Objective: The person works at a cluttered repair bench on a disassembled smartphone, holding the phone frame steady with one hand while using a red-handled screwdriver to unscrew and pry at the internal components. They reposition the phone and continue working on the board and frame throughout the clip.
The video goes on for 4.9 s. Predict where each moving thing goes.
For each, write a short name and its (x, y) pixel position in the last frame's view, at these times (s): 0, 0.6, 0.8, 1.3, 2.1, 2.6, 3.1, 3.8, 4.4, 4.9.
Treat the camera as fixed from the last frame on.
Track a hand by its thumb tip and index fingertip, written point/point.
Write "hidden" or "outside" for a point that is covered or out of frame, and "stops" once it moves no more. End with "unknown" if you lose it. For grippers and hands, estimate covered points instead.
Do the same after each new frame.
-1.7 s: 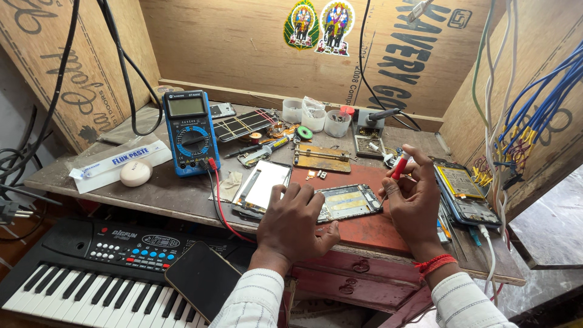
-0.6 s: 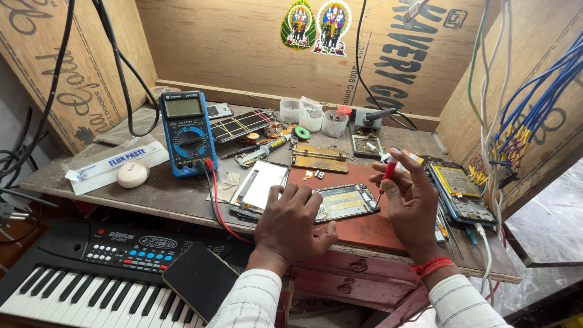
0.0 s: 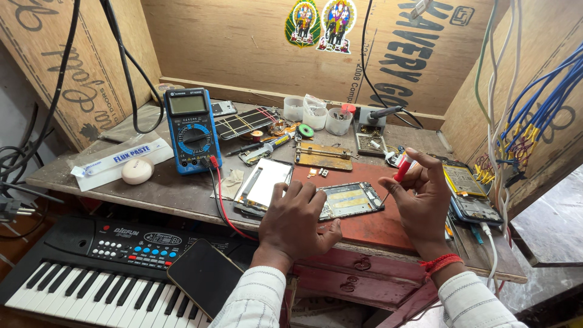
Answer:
red-handled screwdriver: (400, 174) (391, 174) (385, 175) (411, 176) (399, 172) (396, 175) (400, 174) (397, 175) (447, 172) (440, 177)
left hand: (337, 225)/(319, 205) (337, 225)/(319, 204) (338, 225)/(319, 203) (338, 222)/(320, 203) (337, 223)/(319, 203) (338, 222)/(320, 204) (338, 225)/(321, 203) (340, 223)/(321, 201) (339, 222)/(321, 199) (340, 224)/(325, 191)
right hand: (381, 181)/(406, 151) (384, 180)/(394, 152) (380, 182)/(385, 155) (396, 179)/(422, 155) (394, 180)/(407, 151) (395, 180)/(404, 151) (387, 182)/(410, 152) (390, 186)/(405, 155) (434, 174)/(469, 153) (427, 169)/(442, 157)

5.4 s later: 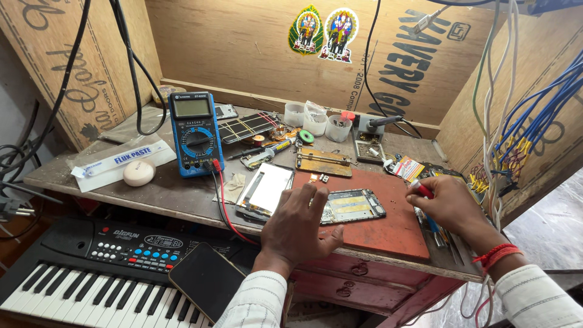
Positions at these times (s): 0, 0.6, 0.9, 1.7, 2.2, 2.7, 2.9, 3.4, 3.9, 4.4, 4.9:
red-handled screwdriver: (424, 190) (404, 202) (401, 200) (361, 204) (361, 203) (360, 203) (360, 203) (359, 203) (358, 209) (352, 214) (352, 213)
right hand: (410, 199)/(412, 194) (398, 207)/(398, 199) (392, 203)/(397, 200) (352, 201)/(358, 199) (352, 198)/(358, 197) (352, 198)/(358, 197) (351, 198)/(357, 197) (351, 198)/(357, 196) (347, 207)/(351, 203) (343, 222)/(342, 211) (346, 221)/(343, 211)

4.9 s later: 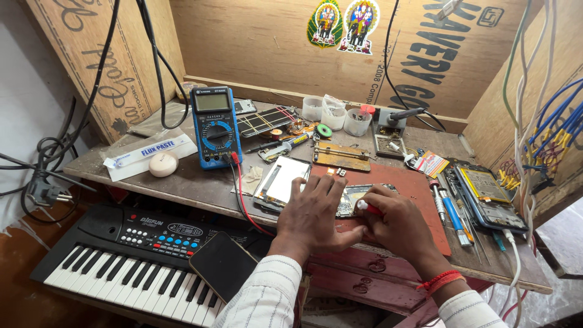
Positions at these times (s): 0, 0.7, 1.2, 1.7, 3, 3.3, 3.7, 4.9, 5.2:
red-handled screwdriver: (371, 209) (376, 211) (427, 179) (384, 176) (371, 182) (366, 183) (365, 186) (365, 182) (369, 180)
right hand: (364, 217)/(361, 207) (370, 216)/(364, 205) (418, 176)/(443, 160) (376, 178)/(400, 160) (363, 192)/(381, 163) (365, 194)/(374, 166) (369, 190)/(374, 173) (363, 193)/(372, 169) (361, 195)/(379, 166)

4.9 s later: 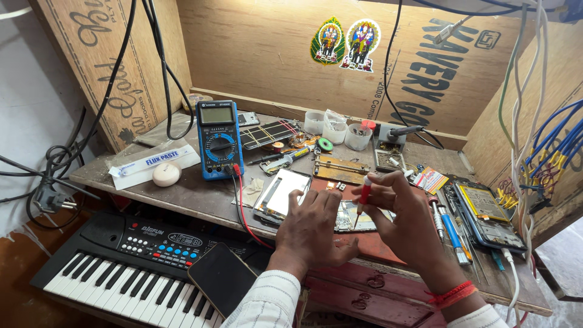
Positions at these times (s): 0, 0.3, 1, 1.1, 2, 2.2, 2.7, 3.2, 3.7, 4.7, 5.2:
red-handled screwdriver: (364, 196) (369, 195) (362, 197) (364, 196) (368, 197) (404, 184) (453, 198) (425, 206) (416, 205) (350, 209) (366, 215)
left hand: (356, 242)/(338, 198) (356, 244)/(337, 197) (356, 244)/(337, 197) (355, 243)/(337, 198) (355, 242)/(336, 197) (351, 241)/(333, 203) (348, 243)/(336, 210) (340, 233)/(335, 191) (347, 233)/(332, 191) (339, 229)/(337, 191) (338, 228)/(339, 191)
right hand: (363, 207)/(372, 184) (361, 209)/(378, 181) (358, 206)/(370, 181) (357, 205)/(371, 181) (355, 206)/(376, 182) (391, 190)/(424, 167) (433, 201)/(439, 200) (415, 213)/(423, 208) (405, 206)/(411, 204) (350, 215)/(347, 207) (363, 216)/(350, 207)

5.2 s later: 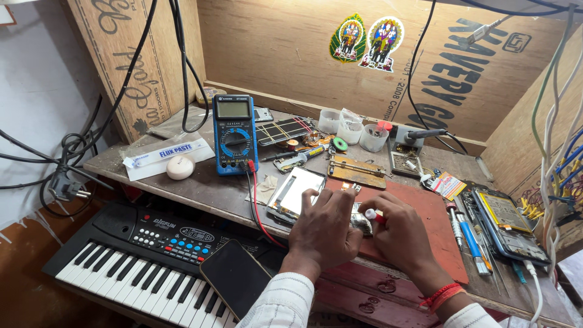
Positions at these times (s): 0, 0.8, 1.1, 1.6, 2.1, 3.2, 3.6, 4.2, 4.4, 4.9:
red-handled screwdriver: (378, 218) (372, 225) (374, 226) (377, 225) (374, 225) (358, 210) (357, 210) (381, 202) (387, 206) (391, 207)
disassembled smartphone frame: (372, 221) (378, 217) (379, 218) (379, 217) (379, 218) (382, 218) (383, 217) (376, 221) stops
left hand: (349, 229)/(352, 192) (351, 230)/(353, 191) (352, 231)/(352, 194) (352, 231)/(353, 193) (353, 231)/(353, 194) (348, 229)/(348, 188) (348, 228)/(347, 191) (356, 213)/(351, 204) (358, 212)/(349, 204) (359, 213)/(350, 208)
right hand: (375, 219)/(362, 209) (373, 230)/(354, 214) (371, 230)/(355, 215) (368, 224)/(359, 213) (371, 231)/(354, 213) (354, 212)/(348, 199) (360, 213)/(355, 199) (363, 197)/(365, 197) (364, 205)/(365, 211) (367, 208)/(364, 211)

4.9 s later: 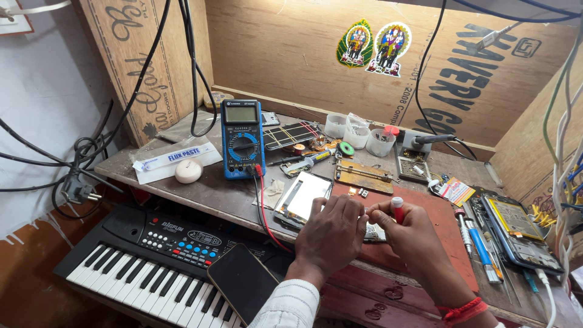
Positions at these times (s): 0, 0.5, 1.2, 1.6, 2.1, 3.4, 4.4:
red-handled screwdriver: (398, 212) (398, 214) (402, 220) (404, 221) (407, 222) (405, 229) (466, 223)
left hand: (366, 217)/(357, 213) (372, 222)/(359, 214) (378, 227)/(357, 214) (379, 228)/(359, 212) (378, 227)/(359, 213) (346, 218)/(348, 202) (342, 208)/(343, 199)
right hand: (374, 213)/(370, 216) (380, 219)/(376, 223) (385, 226)/(384, 232) (385, 226)/(379, 229) (385, 228)/(382, 230) (394, 227)/(398, 225) (456, 212)/(450, 207)

